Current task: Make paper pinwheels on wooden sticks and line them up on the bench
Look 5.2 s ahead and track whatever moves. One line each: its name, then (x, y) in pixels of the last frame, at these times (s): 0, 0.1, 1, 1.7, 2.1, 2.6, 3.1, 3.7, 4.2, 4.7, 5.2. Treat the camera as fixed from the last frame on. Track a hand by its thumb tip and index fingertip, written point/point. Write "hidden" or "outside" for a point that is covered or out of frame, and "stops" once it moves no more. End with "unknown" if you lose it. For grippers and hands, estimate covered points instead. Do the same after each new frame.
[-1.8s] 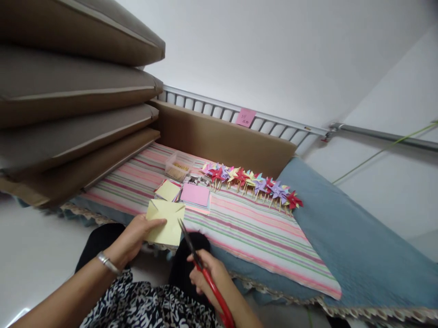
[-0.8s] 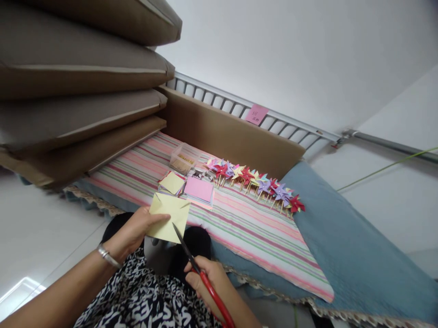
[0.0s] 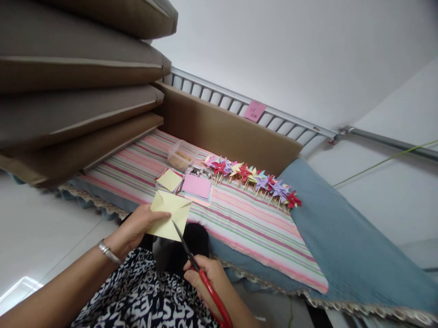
yellow pinwheel paper: (169, 215) (171, 216) (205, 235) (168, 210) (170, 206) (169, 207) (168, 211) (174, 225) (190, 222) (173, 216) (174, 219)
red-handled scissors: (200, 271) (201, 273) (225, 233) (195, 263) (198, 261) (197, 261) (198, 266) (221, 252) (216, 226) (207, 259) (216, 274)
left hand: (174, 215)/(175, 213) (176, 216)/(176, 213) (204, 218)/(205, 220) (172, 211)/(171, 207) (174, 206)/(174, 204) (172, 207)/(173, 206) (172, 212)/(173, 209) (176, 225)/(179, 222) (186, 217)/(190, 213) (181, 218)/(180, 208) (181, 220)/(181, 212)
right hand: (184, 273)/(184, 275) (186, 275)/(185, 275) (219, 236)/(221, 221) (184, 263)/(182, 251) (186, 255)/(185, 250) (183, 257)/(181, 253) (181, 267)/(181, 263) (207, 254)/(206, 232) (205, 224)/(211, 213) (194, 261)/(196, 249) (203, 283)/(202, 283)

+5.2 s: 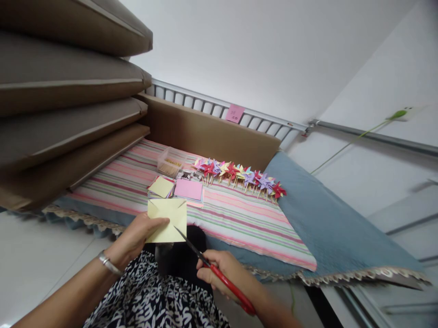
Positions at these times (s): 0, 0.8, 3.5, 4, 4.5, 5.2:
yellow pinwheel paper: (167, 220) (168, 221) (177, 215) (177, 214) (172, 213) (181, 223)
red-handled scissors: (212, 268) (211, 267) (199, 198) stops
left hand: (173, 220)/(174, 214) (173, 221)/(174, 215) (185, 216)/(182, 208) (185, 212)/(183, 202) (179, 213)/(178, 206) (179, 226)/(183, 219)

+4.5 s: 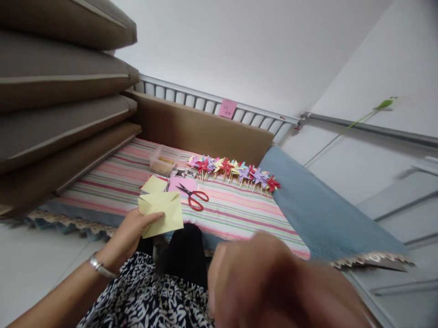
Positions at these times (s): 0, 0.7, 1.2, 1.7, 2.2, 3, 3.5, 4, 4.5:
yellow pinwheel paper: (161, 213) (170, 223) (163, 214) (160, 213) (166, 222) (164, 222) (166, 226) (168, 227) (162, 224)
left hand: (168, 212)/(167, 205) (169, 226)/(173, 218) (159, 215)/(165, 209) (162, 213)/(164, 207) (168, 224)/(172, 218) (172, 225)/(175, 216) (169, 227)/(170, 217) (171, 227)/(173, 223) (163, 224)/(166, 222)
right hand: (204, 264)/(195, 262) (177, 216)/(172, 219) (177, 232)/(166, 228) (171, 235)/(164, 231) (172, 233)/(169, 236) (173, 227)/(173, 230) (178, 224)/(181, 210) (170, 226)/(174, 208) (185, 247)/(172, 231)

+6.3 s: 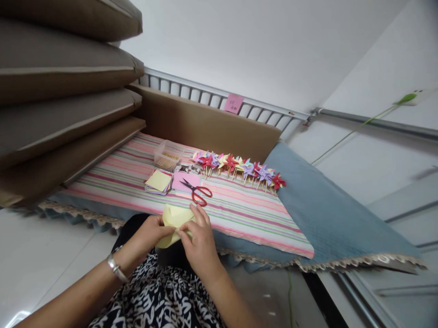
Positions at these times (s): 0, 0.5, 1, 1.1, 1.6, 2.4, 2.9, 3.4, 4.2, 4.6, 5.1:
yellow pinwheel paper: (174, 224) (174, 225) (178, 230) (179, 232) (186, 222) (171, 214) (172, 215) (175, 221) (175, 221) (181, 232) (182, 225)
left hand: (179, 231)/(181, 229) (179, 231)/(179, 229) (176, 236)/(180, 234) (176, 237)/(182, 235) (177, 213)/(178, 209) (174, 213)/(174, 213) (174, 215)/(174, 218) (180, 222)/(179, 221) (179, 222)/(180, 221) (183, 231)/(184, 229) (185, 225)/(185, 220)
right hand: (182, 232)/(179, 233) (182, 231)/(179, 232) (183, 229)/(182, 205) (180, 232)/(177, 208) (184, 219)/(186, 201) (188, 221)/(188, 204) (185, 230)/(179, 230) (182, 224)/(179, 224) (185, 222)/(184, 214) (186, 228)/(177, 211) (184, 221)/(185, 206)

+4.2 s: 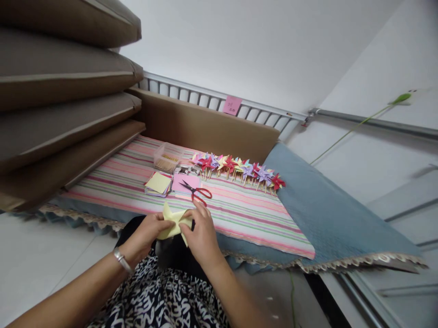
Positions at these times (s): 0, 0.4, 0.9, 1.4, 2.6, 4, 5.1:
yellow pinwheel paper: (174, 222) (180, 233) (181, 227) (175, 221) (171, 221) (173, 228) (174, 225)
left hand: (179, 224)/(179, 222) (182, 233)/(183, 231) (184, 226)/(184, 221) (179, 220)/(180, 217) (174, 221)/(176, 217) (179, 228)/(181, 226) (174, 226)/(177, 224)
right hand: (184, 223)/(183, 215) (186, 229)/(176, 212) (184, 223)/(184, 207) (183, 222)/(184, 206) (189, 234)/(182, 229) (182, 228)/(179, 230) (184, 223)/(186, 218)

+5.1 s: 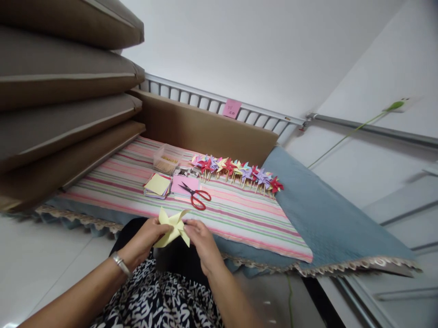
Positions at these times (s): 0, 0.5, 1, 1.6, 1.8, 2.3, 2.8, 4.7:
yellow pinwheel paper: (173, 228) (169, 224) (165, 204) (149, 168) (145, 157) (141, 156) (158, 160) hidden
right hand: (184, 226)/(185, 220) (174, 228)/(170, 225) (172, 207)/(170, 205) (182, 172)/(184, 172) (181, 173)/(184, 172) (183, 171)/(186, 170) (182, 184)/(181, 186) unknown

